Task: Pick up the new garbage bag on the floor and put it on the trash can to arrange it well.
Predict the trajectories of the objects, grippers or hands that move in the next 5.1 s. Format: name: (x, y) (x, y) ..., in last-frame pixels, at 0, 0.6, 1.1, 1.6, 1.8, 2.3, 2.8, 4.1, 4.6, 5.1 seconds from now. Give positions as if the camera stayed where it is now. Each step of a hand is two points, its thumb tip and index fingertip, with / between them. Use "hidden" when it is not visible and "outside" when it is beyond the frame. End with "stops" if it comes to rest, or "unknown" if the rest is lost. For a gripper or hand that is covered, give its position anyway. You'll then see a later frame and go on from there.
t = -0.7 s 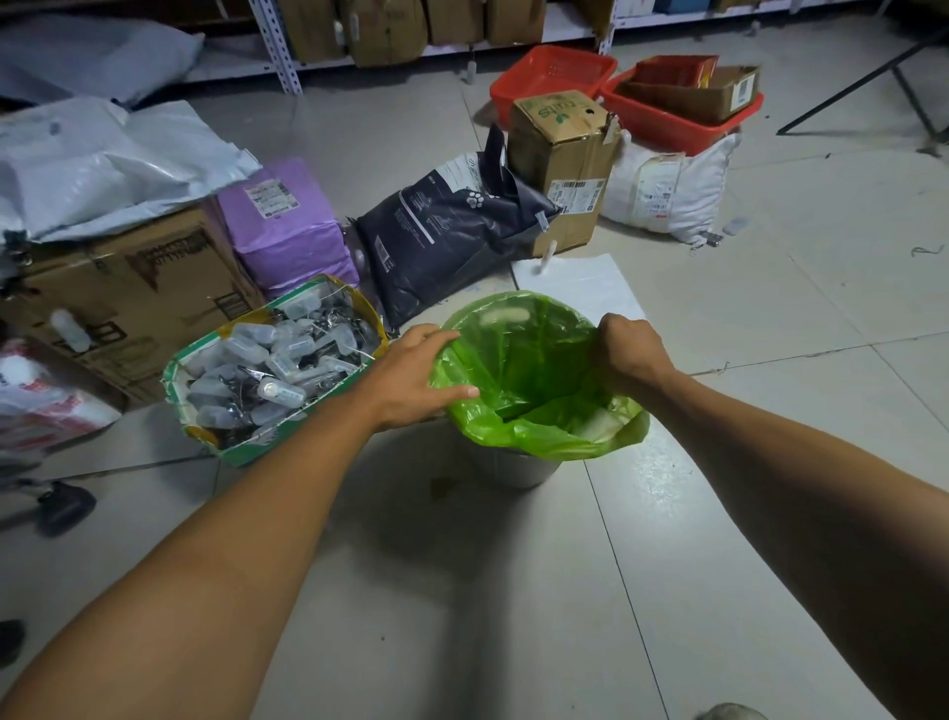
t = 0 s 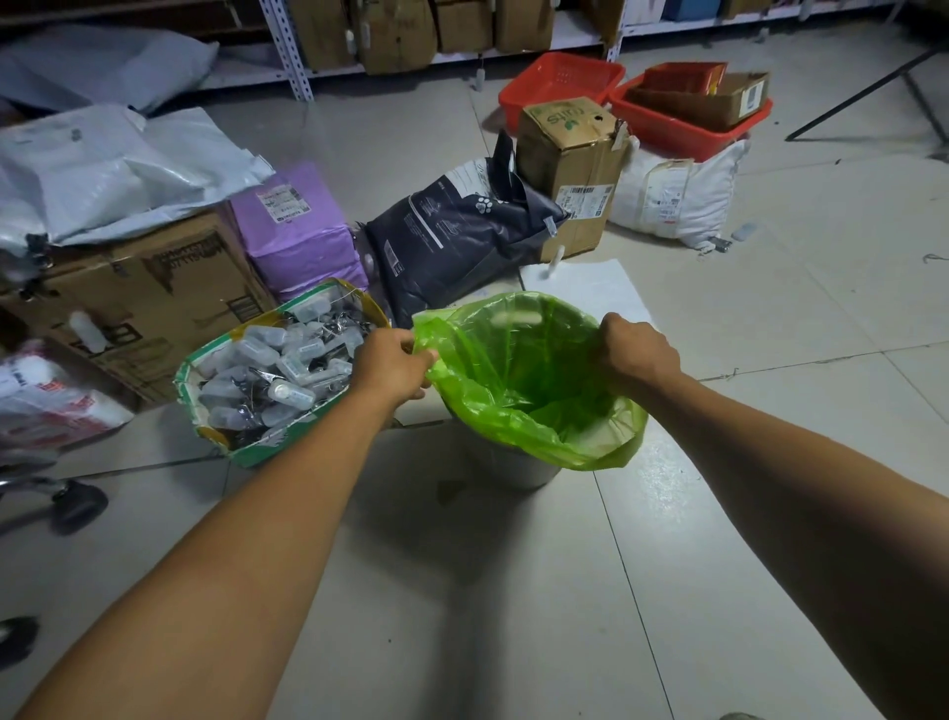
green plastic garbage bag: (534, 382) (514, 377) (508, 381) (514, 380) (512, 374) (511, 379) (525, 386) (533, 396) (534, 387) (538, 391)
gray plastic trash can: (522, 468) (520, 467) (522, 468) (524, 469) (518, 463) (517, 463) (525, 464) (532, 476) (534, 475) (541, 484)
left hand: (432, 351)/(430, 358) (441, 358)/(434, 351) (434, 400)/(435, 412) (462, 387)/(451, 369) (442, 348)/(422, 348) (468, 397)/(450, 371) (465, 388)/(451, 353) (471, 362)/(461, 302) (448, 321)/(435, 350) (447, 310)/(443, 296)
right hand: (599, 350)/(612, 337) (554, 358)/(562, 299) (555, 372)/(569, 317) (559, 385)/(561, 332) (585, 372)/(584, 344) (581, 366)/(588, 340) (524, 427)/(558, 437) (499, 473)/(480, 416) (488, 450)/(483, 429) (490, 440)/(483, 418)

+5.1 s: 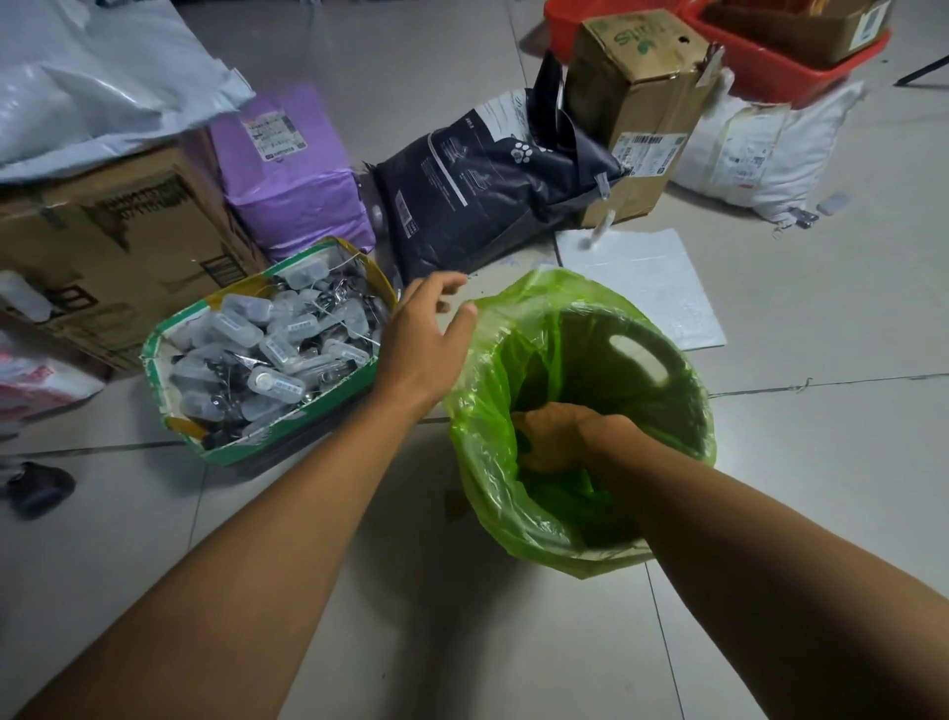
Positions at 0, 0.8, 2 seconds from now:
green plastic garbage bag: (575, 401) (578, 424) (587, 425)
left hand: (472, 304)/(467, 284) (525, 340)/(516, 338) (525, 344)/(515, 350)
right hand: (512, 459)/(505, 426) (513, 486)/(500, 429) (563, 523)/(544, 501)

